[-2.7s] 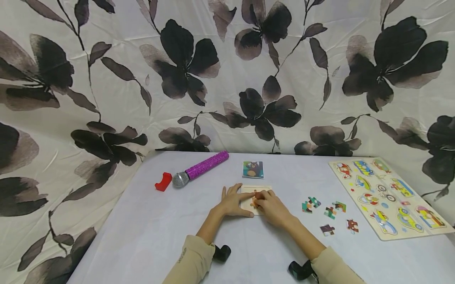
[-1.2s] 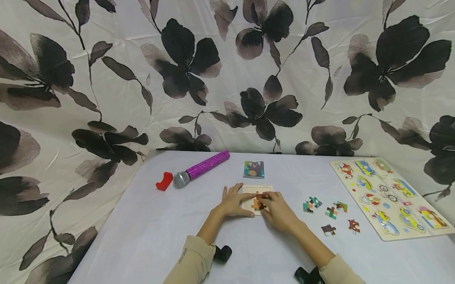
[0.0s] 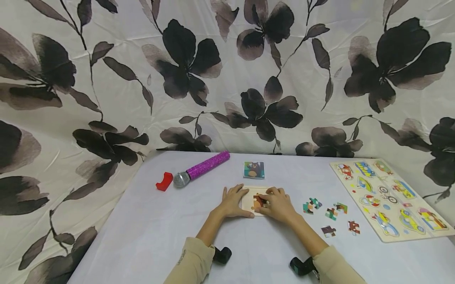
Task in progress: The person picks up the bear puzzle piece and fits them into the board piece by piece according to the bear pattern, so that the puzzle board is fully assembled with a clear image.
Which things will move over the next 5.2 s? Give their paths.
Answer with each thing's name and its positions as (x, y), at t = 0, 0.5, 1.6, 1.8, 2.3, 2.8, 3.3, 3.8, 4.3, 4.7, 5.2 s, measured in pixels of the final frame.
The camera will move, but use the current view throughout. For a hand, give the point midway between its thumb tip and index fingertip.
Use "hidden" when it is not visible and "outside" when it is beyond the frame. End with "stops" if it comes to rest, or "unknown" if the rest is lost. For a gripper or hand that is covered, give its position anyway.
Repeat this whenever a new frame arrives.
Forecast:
teal and dark green puzzle piece: (315, 203) (315, 203) (315, 203) (314, 203) (315, 187) (304, 177) (289, 174) (277, 178) (273, 197) (271, 205) (270, 206)
right hand: (250, 201) (260, 200) (302, 204) (306, 203) (310, 186) (298, 174) (282, 173) (271, 177) (267, 190) (262, 202) (260, 204)

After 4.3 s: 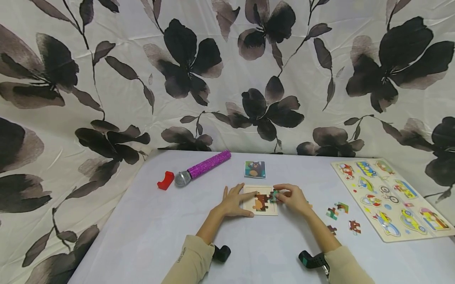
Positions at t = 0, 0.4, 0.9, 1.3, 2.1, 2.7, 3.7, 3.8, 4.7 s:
teal and dark green puzzle piece: (274, 196) (272, 204) stops
right hand: (267, 190) (263, 201) stops

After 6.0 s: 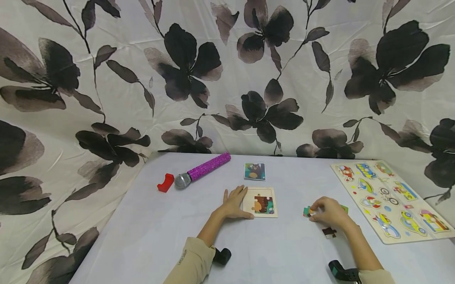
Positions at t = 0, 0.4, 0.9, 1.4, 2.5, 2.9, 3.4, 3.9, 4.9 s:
teal and peach corner puzzle piece: (309, 211) (300, 188) (286, 174) (278, 174) (248, 206) stops
right hand: (302, 213) (294, 185) (283, 172) (273, 172) (241, 202) (240, 204) stops

